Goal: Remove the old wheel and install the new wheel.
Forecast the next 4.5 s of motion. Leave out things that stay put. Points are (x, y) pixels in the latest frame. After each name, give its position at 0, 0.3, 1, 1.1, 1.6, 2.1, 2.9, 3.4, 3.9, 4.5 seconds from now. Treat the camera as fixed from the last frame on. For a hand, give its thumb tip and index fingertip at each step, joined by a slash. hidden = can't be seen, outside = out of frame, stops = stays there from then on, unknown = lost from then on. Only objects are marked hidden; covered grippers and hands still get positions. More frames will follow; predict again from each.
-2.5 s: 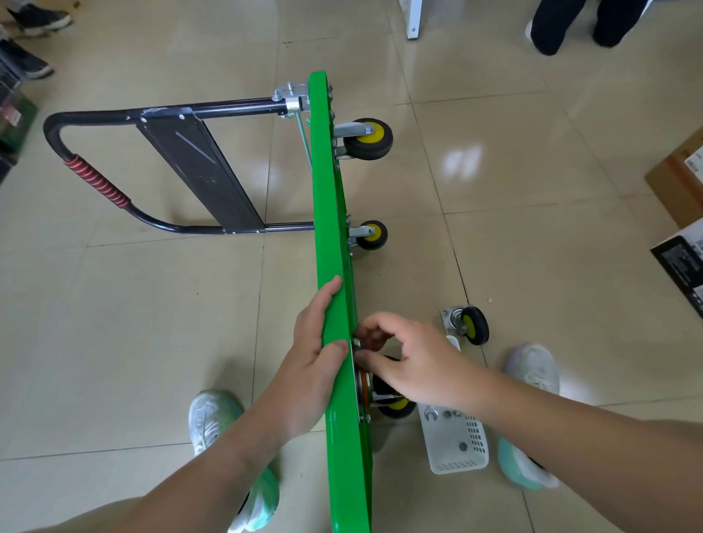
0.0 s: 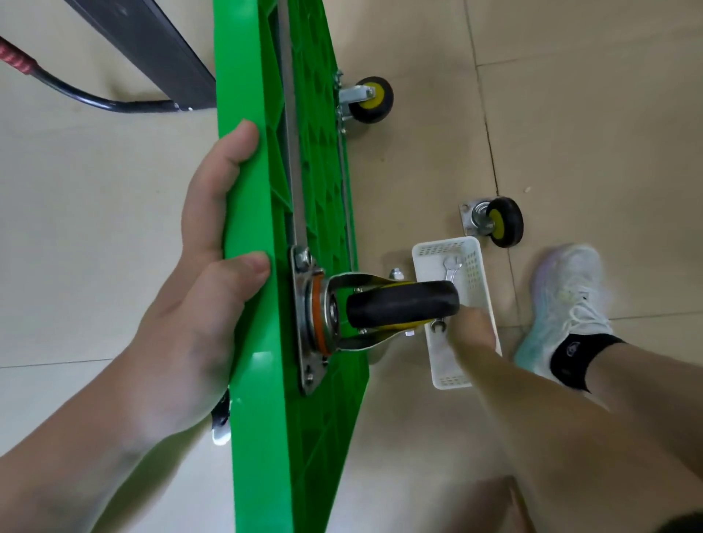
small steel nut: hidden (451, 332) (328, 381) (324, 376) (319, 371) (320, 371) (317, 377) (316, 375) (317, 370) hidden
left hand: (30, 283)/outside (281, 248)/(251, 142) (258, 261)/(248, 109) (259, 260)/(247, 112) (252, 266)/(256, 114) (259, 256)/(253, 114) stops
right hand: (455, 322)/(455, 323) (449, 330)/(443, 336) (330, 390)/(318, 371) (329, 381)/(319, 358) (326, 378)/(318, 360) (330, 379)/(315, 356) (325, 382)/(314, 373) (336, 363)/(321, 381) (325, 374)/(312, 372) (321, 363)/(306, 371)

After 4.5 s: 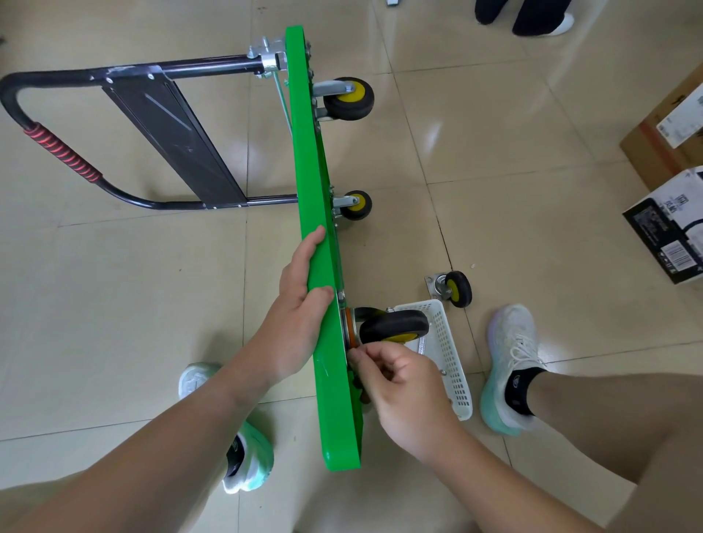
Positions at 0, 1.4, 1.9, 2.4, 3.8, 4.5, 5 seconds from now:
small steel nut: hidden hidden hidden (417, 316) (345, 307) stops
right hand: (354, 353)/(344, 359) (438, 386)/(437, 378) unknown

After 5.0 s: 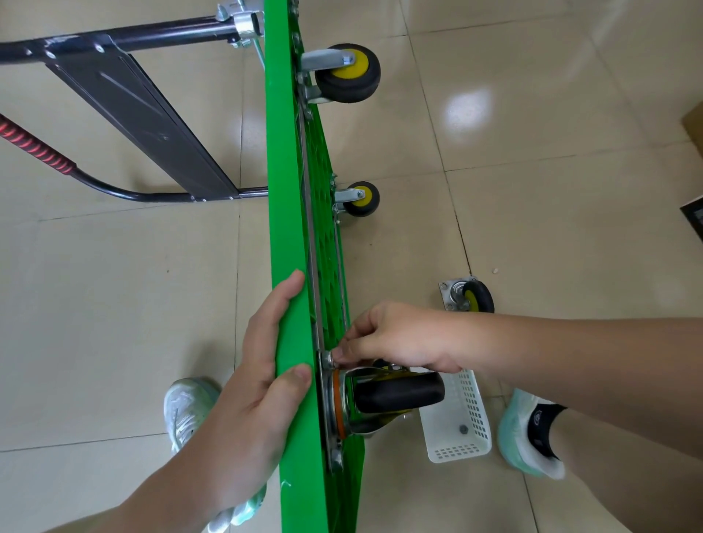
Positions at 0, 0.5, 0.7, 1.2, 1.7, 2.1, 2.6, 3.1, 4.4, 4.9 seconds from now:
left hand: (305, 378)/(302, 277) (303, 380)/(303, 278) (305, 380)/(305, 277) (307, 378)/(303, 278) (306, 379)/(303, 278) (307, 377)/(304, 277) (307, 379)/(304, 278) (304, 378)/(303, 278) (305, 370)/(297, 276) (100, 335)/(81, 283)
right hand: (325, 354)/(337, 358) (327, 356)/(338, 362) (326, 347)/(349, 368) (325, 349)/(337, 363) (327, 350)/(339, 364) (324, 347)/(334, 355) stops

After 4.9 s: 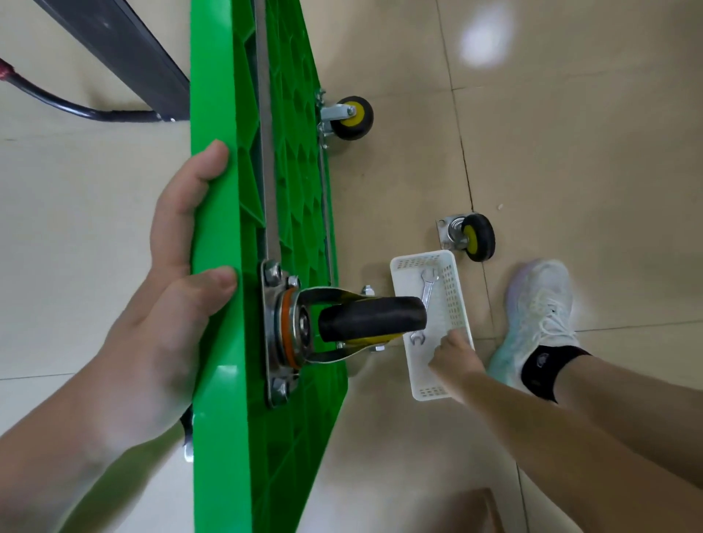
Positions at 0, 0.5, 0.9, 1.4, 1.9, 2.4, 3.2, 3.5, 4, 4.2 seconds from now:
small steel nut: (441, 364) (431, 360) (389, 430) (342, 388) (309, 376) (309, 365) (309, 360) stops
left hand: (30, 253)/outside (251, 264)/(220, 164) (224, 272)/(223, 135) (223, 271)/(226, 138) (222, 273)/(221, 139) stops

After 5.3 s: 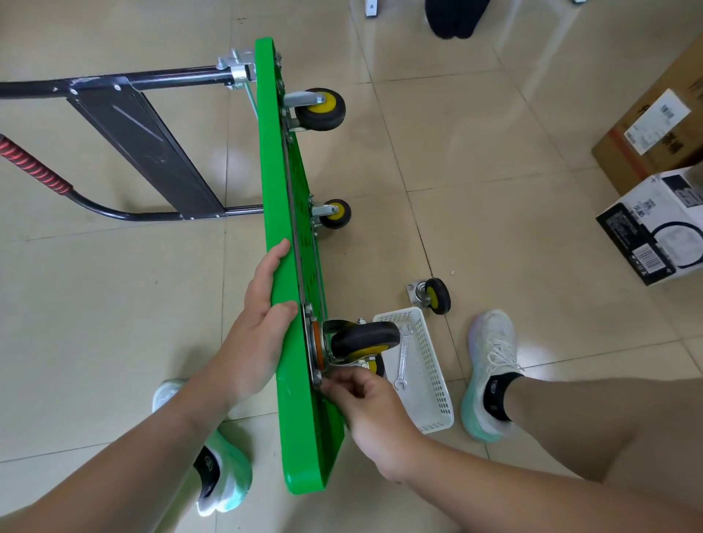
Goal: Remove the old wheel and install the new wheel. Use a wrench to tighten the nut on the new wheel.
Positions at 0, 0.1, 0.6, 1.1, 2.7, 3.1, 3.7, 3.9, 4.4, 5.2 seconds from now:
silver open-end wrench: (402, 355) (402, 355) (402, 355) (402, 355) (402, 355) (405, 341) (411, 316) (421, 286) (422, 201) (356, 225)
small steel nut: (324, 378) (324, 378) (324, 379) (324, 379) (306, 430) (306, 430) hidden hidden hidden hidden

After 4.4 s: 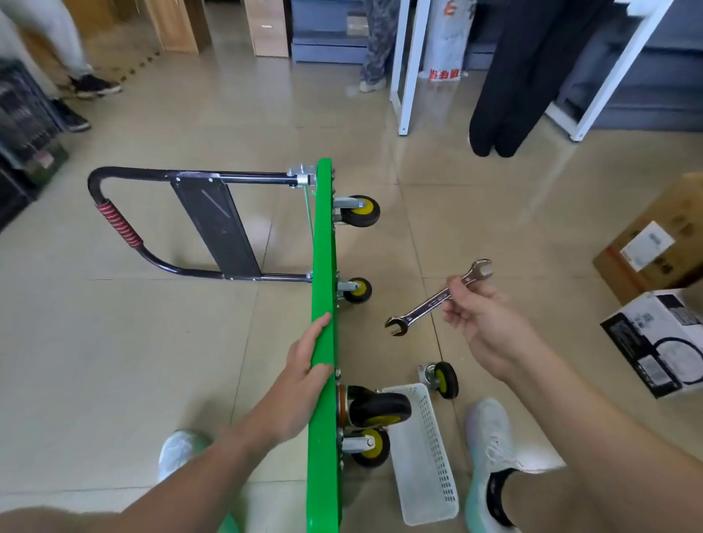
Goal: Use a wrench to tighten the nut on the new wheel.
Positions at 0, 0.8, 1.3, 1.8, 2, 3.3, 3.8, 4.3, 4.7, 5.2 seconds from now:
silver open-end wrench: (438, 298) (386, 310) (364, 330) (342, 340) (340, 328) (347, 344) (349, 325) (353, 334) (343, 340) (352, 326)
right hand: (447, 284)/(446, 287) (374, 300)/(363, 291) (360, 325)/(356, 306) (334, 347)/(329, 340) (332, 310)/(329, 298) (338, 351)/(337, 336) (347, 300)/(346, 299) (349, 336)/(348, 321) (335, 346)/(331, 333) (351, 300)/(351, 304)

